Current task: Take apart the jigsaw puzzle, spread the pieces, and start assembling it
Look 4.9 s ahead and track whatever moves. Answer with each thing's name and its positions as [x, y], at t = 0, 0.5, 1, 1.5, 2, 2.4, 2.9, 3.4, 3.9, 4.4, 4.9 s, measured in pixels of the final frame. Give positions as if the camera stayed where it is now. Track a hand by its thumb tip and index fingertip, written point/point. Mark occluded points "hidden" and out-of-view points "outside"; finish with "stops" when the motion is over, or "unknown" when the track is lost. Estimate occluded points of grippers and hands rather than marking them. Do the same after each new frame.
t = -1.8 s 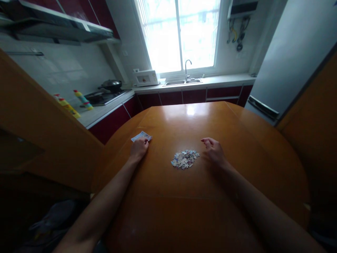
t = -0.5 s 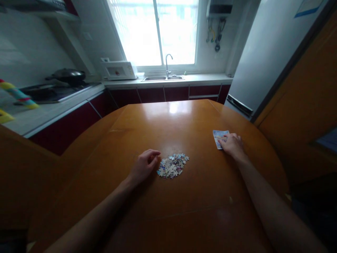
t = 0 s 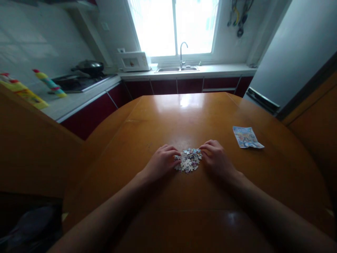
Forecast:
left hand: [181, 161]/[181, 159] [182, 167]/[184, 165] [178, 171]/[179, 169] [174, 170]/[174, 173] [175, 168]/[177, 165] [173, 164]/[170, 169] [179, 162]/[180, 161] [182, 164]/[184, 165] [165, 163]/[163, 164] [185, 172]/[188, 170] [170, 153]/[170, 153]
right hand: [204, 150]/[201, 150] [200, 161]/[199, 163] [205, 163]/[204, 164] [202, 166]/[201, 168] [193, 170]/[195, 173] [193, 171]/[195, 173] [194, 169]/[197, 175] [193, 168]/[188, 168] [202, 173]/[201, 179] [197, 166]/[193, 167] [202, 159]/[201, 163]

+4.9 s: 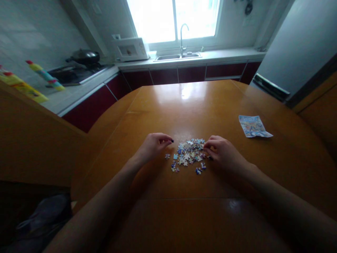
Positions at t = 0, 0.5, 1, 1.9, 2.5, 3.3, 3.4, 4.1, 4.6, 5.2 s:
left hand: [172, 144]/[173, 144] [172, 148]/[170, 149] [185, 164]/[184, 166] [186, 162]/[188, 162] [174, 144]/[176, 147] [166, 146]/[163, 148] [171, 143]/[171, 145] [179, 150]/[179, 149] [175, 146]/[174, 149] [181, 153]/[185, 154]
right hand: [206, 149]/[205, 153] [212, 148]/[211, 147] [200, 158]/[200, 162] [207, 159]/[204, 162] [205, 163]/[198, 167] [199, 155]/[193, 155] [197, 156]/[190, 155] [196, 162]/[188, 149] [203, 153]/[200, 154] [202, 160]/[198, 155]

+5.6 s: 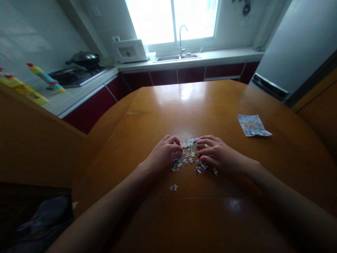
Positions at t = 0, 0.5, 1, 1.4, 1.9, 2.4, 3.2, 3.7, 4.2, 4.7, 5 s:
left hand: [183, 154]/[183, 154] [182, 151]/[183, 153] [179, 150]/[183, 154] [179, 151]/[185, 155] [183, 149]/[187, 148] [183, 150]/[186, 151] [162, 142]/[163, 144] [174, 144]/[175, 146] [175, 144]/[175, 147] [183, 150]/[186, 150] [185, 152]/[188, 151]
right hand: [201, 159]/[198, 159] [195, 160]/[188, 152] [196, 158]/[189, 150] [200, 152]/[194, 145] [217, 137]/[218, 144] [214, 150]/[212, 151] [211, 149]/[209, 150] [222, 148]/[220, 148] [219, 144]/[221, 145] [209, 145]/[209, 147] [209, 144]/[209, 148]

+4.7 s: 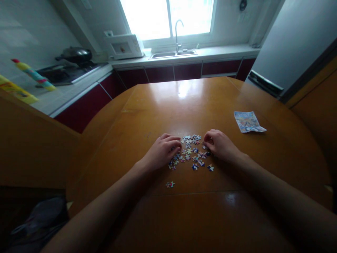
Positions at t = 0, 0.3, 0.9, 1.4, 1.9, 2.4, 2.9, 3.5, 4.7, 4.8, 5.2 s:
left hand: [180, 148]/[183, 147] [181, 149]/[185, 148] [175, 142]/[178, 138] [180, 144]/[185, 138] [182, 147]/[184, 139] [185, 150]/[189, 141] [187, 149]/[191, 139] [187, 147]/[188, 141] [190, 154]/[194, 145] [190, 154]/[194, 145] [183, 146]/[187, 139]
right hand: [206, 142]/[205, 144] [206, 141]/[205, 145] [191, 152]/[188, 147] [188, 153]/[185, 146] [193, 147]/[188, 140] [200, 135]/[196, 132] [199, 140]/[199, 134] [196, 140]/[194, 138] [201, 136]/[199, 141] [200, 139]/[199, 145] [201, 141]/[200, 148]

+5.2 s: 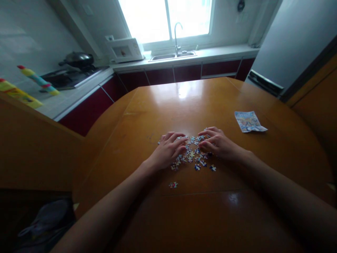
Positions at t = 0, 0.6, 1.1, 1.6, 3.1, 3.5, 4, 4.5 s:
pile of jigsaw puzzle pieces: [192, 153] [191, 151] [192, 151] [191, 151] [192, 150] [193, 152] [194, 161] [194, 161]
left hand: [185, 147]/[188, 140] [179, 144]/[177, 133] [180, 142]/[177, 133] [177, 140]/[177, 133] [171, 135]/[172, 129] [186, 146]/[187, 137] [176, 170]/[180, 151] [184, 153]/[188, 143]
right hand: [202, 142]/[201, 148] [204, 140]/[201, 130] [206, 151]/[200, 131] [202, 148]/[199, 131] [211, 128]/[204, 126] [198, 142]/[197, 130] [208, 148]/[202, 136] [200, 148]/[193, 141]

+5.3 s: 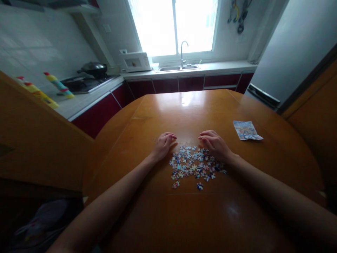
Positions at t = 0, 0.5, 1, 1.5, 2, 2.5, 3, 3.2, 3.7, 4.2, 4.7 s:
left hand: [172, 136]/[176, 140] [176, 128]/[178, 127] [176, 128]/[179, 125] [177, 129]/[179, 126] [177, 129]/[179, 126] [178, 131]/[181, 130] stops
right hand: [202, 140]/[198, 141] [210, 121]/[206, 127] [202, 138]/[202, 138] [205, 148]/[204, 145] [204, 137]/[205, 139] [207, 127]/[207, 131] [205, 129]/[205, 132] stops

